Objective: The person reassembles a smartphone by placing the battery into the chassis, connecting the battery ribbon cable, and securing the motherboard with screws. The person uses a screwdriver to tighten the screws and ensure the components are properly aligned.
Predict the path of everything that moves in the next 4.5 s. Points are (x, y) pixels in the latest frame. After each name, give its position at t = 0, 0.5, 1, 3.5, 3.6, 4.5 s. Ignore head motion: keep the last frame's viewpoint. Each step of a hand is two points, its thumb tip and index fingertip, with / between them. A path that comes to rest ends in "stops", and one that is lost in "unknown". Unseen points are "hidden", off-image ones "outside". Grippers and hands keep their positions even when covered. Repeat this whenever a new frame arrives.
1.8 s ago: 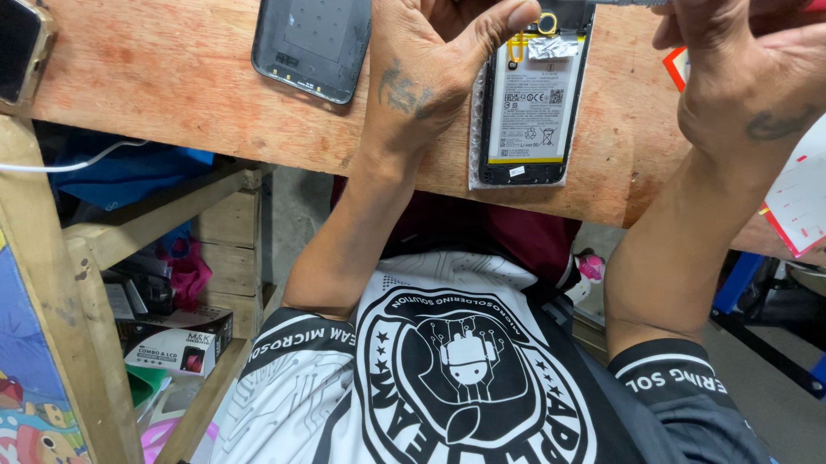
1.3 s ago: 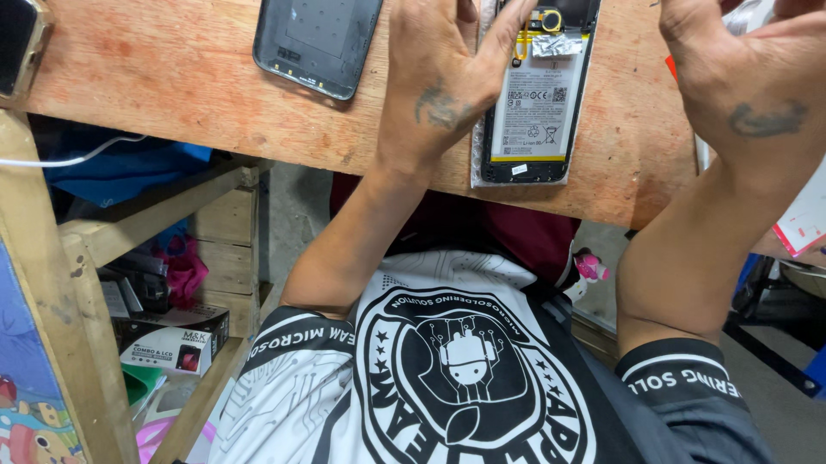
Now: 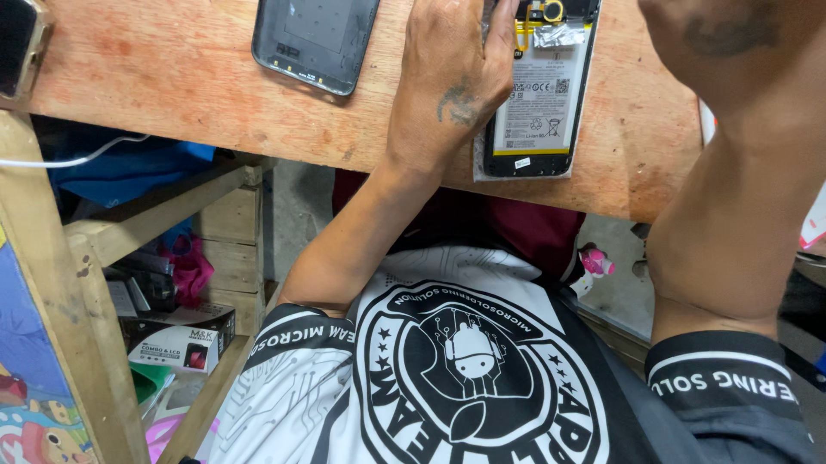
left hand: (516, 2)/(513, 11) (513, 4)/(508, 14) (511, 3)/(506, 22) (502, 9)/(502, 23) (506, 5)/(506, 18) outside/(532, 4)
right hand: (660, 13)/(665, 20) (651, 19)/(658, 20) (645, 25)/(655, 22) unknown

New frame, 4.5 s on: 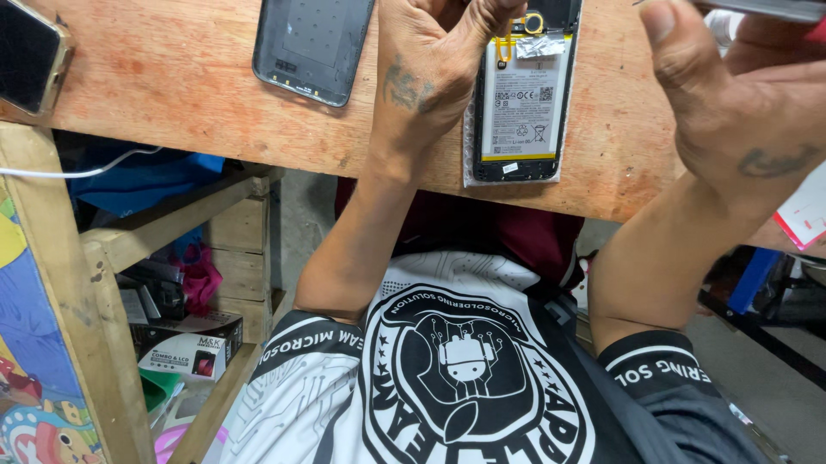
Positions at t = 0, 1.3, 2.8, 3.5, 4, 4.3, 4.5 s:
silver precision screwdriver with red cap: (761, 8) (688, 37) (674, 34) (669, 46) (674, 39) (683, 28) (684, 20)
left hand: outside/(523, 12) outside outside (538, 7)/outside (532, 8)/outside (549, 12)/outside (541, 16)/outside
right hand: (674, 48)/(704, 17) (659, 46)/(774, 11) (649, 23)/(733, 19) (646, 37)/(736, 25) (658, 24)/outside (650, 22)/outside (648, 19)/outside

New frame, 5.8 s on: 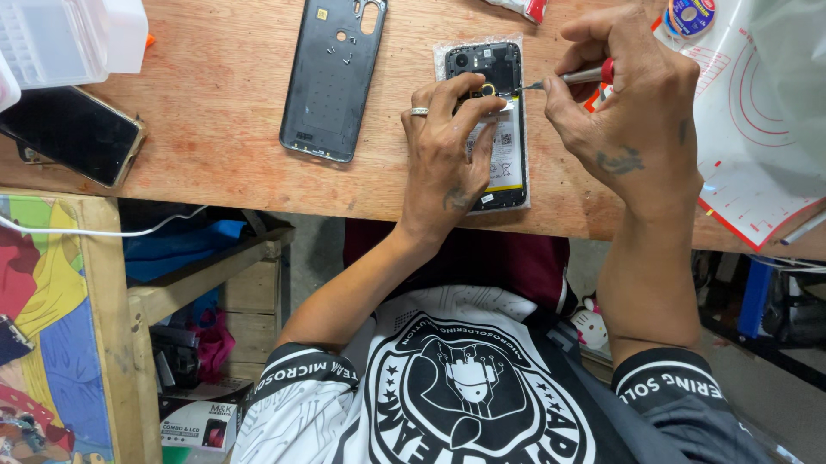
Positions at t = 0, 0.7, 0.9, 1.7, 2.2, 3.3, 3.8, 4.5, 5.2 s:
silver precision screwdriver with red cap: (569, 79) (571, 52) (555, 64) (573, 36) (593, 9) (615, 0) outside stops
left hand: (495, 129)/(500, 105) (504, 122)/(508, 96) (510, 118)/(514, 92) (529, 90)/(532, 63) (540, 72)/(541, 46) outside outside outside outside
right hand: (558, 76)/(576, 42) (548, 33)/(578, 43) (560, 33)/(578, 34) (581, 3)/(608, 10) (589, 12)/outside outside outside outside outside

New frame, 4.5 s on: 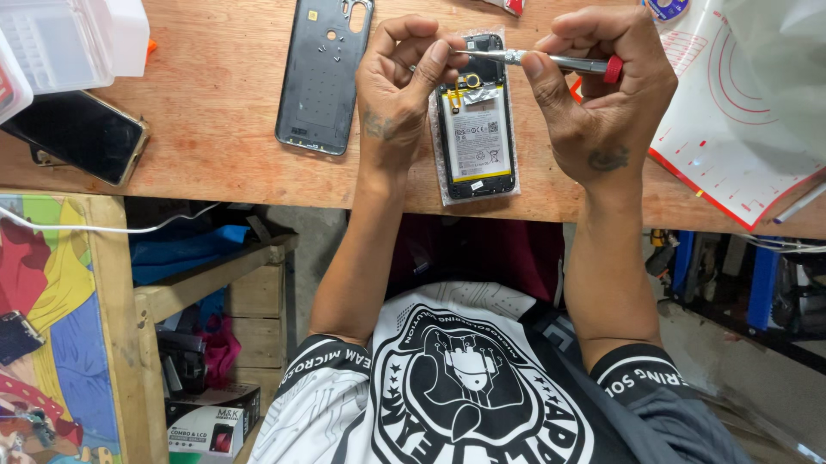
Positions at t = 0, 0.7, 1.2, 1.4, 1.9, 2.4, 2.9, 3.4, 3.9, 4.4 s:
silver precision screwdriver with red cap: (549, 61) (545, 59) (549, 57) (549, 58) (560, 52) (579, 42) (575, 40) stops
tiny metal screw: (454, 52) (455, 51) (459, 47) (461, 47) (482, 58) (509, 57) (514, 61) stops
left hand: (445, 48)/(436, 26) (446, 47)/(439, 32) (451, 50)/(447, 37) (453, 51)/(449, 35) (472, 62)/(479, 42) (463, 73)/(470, 34) (470, 95)/(473, 53) (471, 94)/(477, 57) stops
right hand: (528, 60)/(567, 39) (524, 57)/(563, 34) (527, 54)/(569, 32) (532, 57)/(567, 36) (539, 55)/(576, 23) (570, 51)/(584, 42) (568, 51)/(572, 49) (563, 55)/(566, 53) (568, 51)/(575, 47) (564, 50)/(573, 49)

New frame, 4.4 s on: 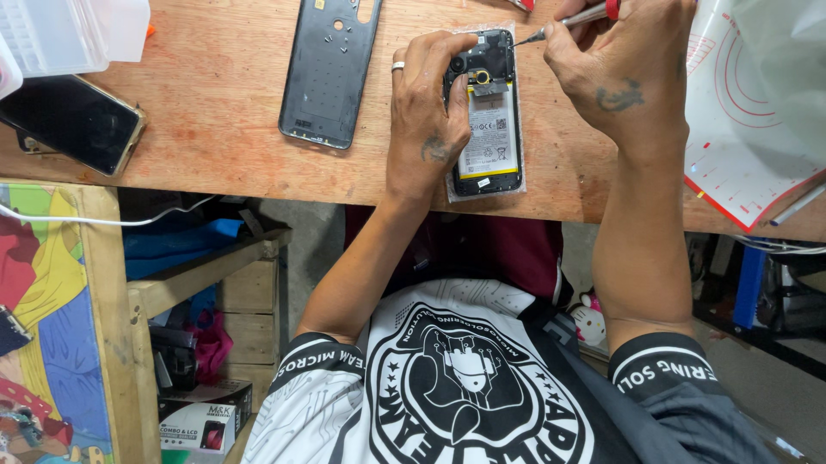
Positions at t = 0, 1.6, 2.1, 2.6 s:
silver precision screwdriver with red cap: (573, 21) (519, 42) (520, 57) hidden
left hand: (464, 81)/(472, 42) (458, 89)/(471, 50) (461, 100)/(474, 67) (463, 101)/(477, 69)
right hand: (564, 32)/(573, 30) (560, 20)/(574, 36) (549, 34)/(560, 44) (559, 39)/(557, 40)

